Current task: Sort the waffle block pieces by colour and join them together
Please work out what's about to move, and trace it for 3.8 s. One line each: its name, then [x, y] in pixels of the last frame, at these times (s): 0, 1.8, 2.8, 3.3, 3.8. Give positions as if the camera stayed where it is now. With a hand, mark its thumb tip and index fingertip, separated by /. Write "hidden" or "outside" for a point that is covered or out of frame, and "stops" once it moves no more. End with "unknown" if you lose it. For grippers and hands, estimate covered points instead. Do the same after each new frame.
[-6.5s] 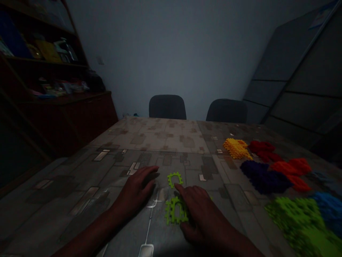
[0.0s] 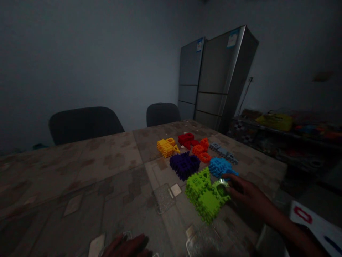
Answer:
bunch of green waffle blocks: [205, 194] [205, 194] [205, 188] [207, 186] [195, 185]
bunch of blue waffle blocks: [222, 168] [222, 168] [222, 168] [222, 168] [212, 174]
bunch of purple waffle blocks: [184, 165] [184, 165] [184, 165] [184, 165] [178, 161]
bunch of orange waffle blocks: [201, 150] [201, 150] [201, 150] [202, 151] [194, 150]
bunch of grey waffle blocks: [224, 153] [224, 153] [215, 148] [214, 149] [201, 153]
right hand: [226, 187]/[219, 179] [233, 150]/[232, 148] [217, 141]/[214, 141] [214, 140]/[209, 143] [196, 148]/[196, 146]

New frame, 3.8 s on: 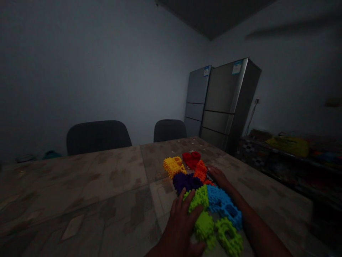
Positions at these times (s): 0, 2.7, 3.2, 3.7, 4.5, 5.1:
bunch of green waffle blocks: [204, 216] hidden outside outside outside outside
bunch of blue waffle blocks: [223, 204] [157, 232] [157, 232] [140, 243] [140, 243] outside
bunch of purple waffle blocks: [185, 183] [96, 187] stops
bunch of orange waffle blocks: [201, 172] [172, 177] [166, 179] [149, 182] [130, 194] [130, 194]
bunch of grey waffle blocks: [211, 176] [162, 194] [162, 194] [162, 194] [166, 205] [140, 215]
bunch of red waffle blocks: [191, 158] [184, 163] [177, 172] [145, 185] stops
right hand: [204, 170]/[204, 167] [184, 155]/[186, 152] [171, 167]/[172, 167] [114, 212]/[111, 216] [177, 205]/[178, 190] [99, 242]/[89, 223]

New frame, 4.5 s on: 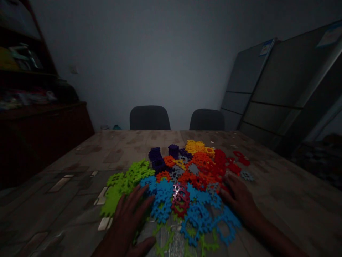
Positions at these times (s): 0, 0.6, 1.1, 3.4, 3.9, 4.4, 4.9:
bunch of green waffle blocks: [124, 189] [113, 196] [126, 186] [120, 181] [126, 188] [128, 188] [121, 205]
bunch of blue waffle blocks: [184, 207] [161, 205] [153, 203] [161, 197] [146, 198] [141, 204] [144, 214]
bunch of orange waffle blocks: [197, 170] [197, 170] hidden [168, 167] [165, 168] [167, 175] [168, 181]
bunch of grey waffle blocks: [211, 187] [205, 187] [197, 192] stops
bunch of red waffle blocks: [220, 166] [220, 166] hidden [198, 163] stops
bunch of yellow waffle blocks: [199, 148] [199, 148] [199, 148] hidden [180, 148] [174, 155] [170, 154]
left hand: [150, 230]/[152, 200] [156, 223]/[165, 223] [129, 181]/[131, 170] [144, 191]/[152, 178] [138, 177]/[142, 167] [132, 171]/[134, 163] [140, 181]/[147, 174]
right hand: [222, 191]/[221, 179] [166, 194]/[159, 179] unknown

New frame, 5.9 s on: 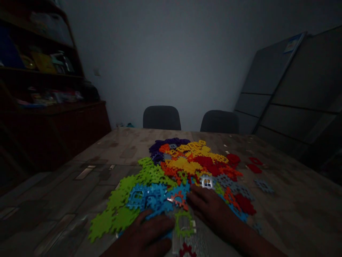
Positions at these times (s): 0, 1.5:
bunch of blue waffle blocks: [155, 200] [146, 197]
bunch of grey waffle blocks: [224, 186] [212, 183]
left hand: [160, 246]/[169, 245] [154, 251]/[169, 222]
right hand: [196, 207]/[189, 195] [194, 186]/[191, 172]

